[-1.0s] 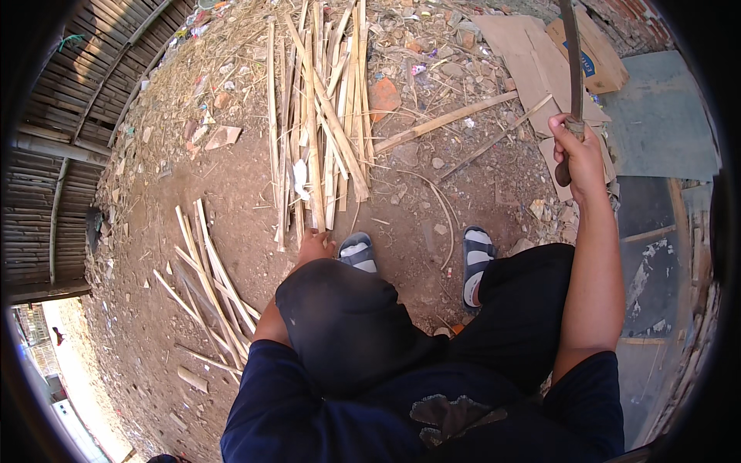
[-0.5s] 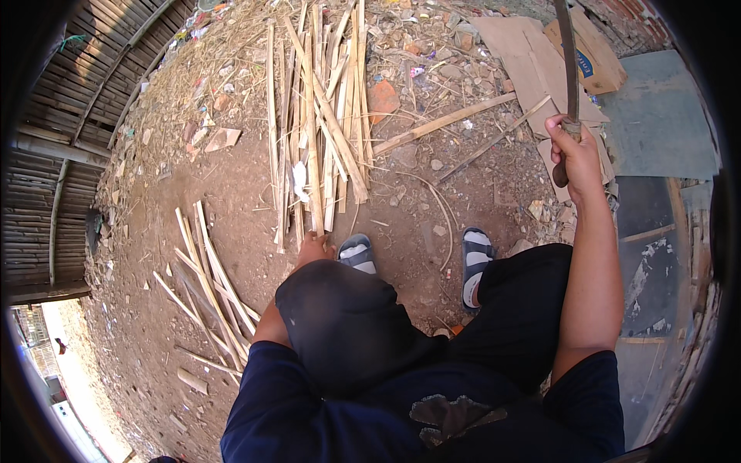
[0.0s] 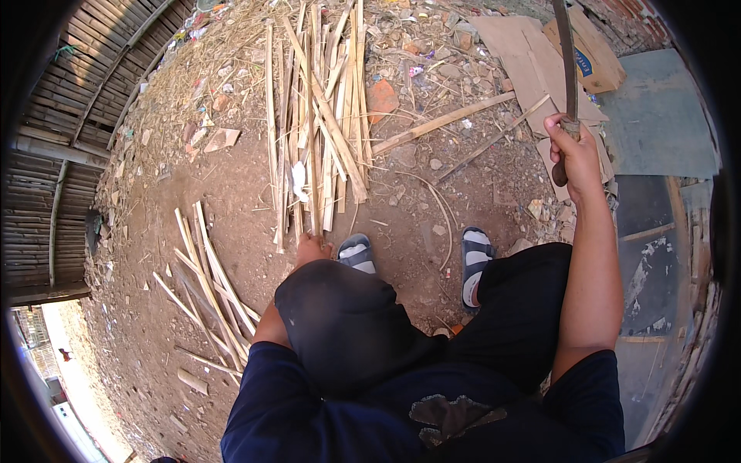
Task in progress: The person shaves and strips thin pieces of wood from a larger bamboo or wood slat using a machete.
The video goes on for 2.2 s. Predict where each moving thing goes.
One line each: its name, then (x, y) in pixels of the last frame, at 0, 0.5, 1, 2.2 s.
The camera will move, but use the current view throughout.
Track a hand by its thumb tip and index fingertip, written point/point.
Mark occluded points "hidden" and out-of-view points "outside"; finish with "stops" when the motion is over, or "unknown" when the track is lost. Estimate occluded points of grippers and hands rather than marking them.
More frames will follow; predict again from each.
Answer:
machete with dark blade: (571, 88) (569, 89) (566, 90) (532, 64)
long thin bamboo slat: (310, 131) (310, 130) (285, 118) outside
left hand: (330, 246)/(321, 239) (326, 245)/(316, 245) (276, 236)/(269, 232) (342, 103)/(336, 120)
right hand: (546, 121)/(548, 124) (545, 123)/(547, 126) (542, 123)/(544, 124) (533, 137)/(539, 125)

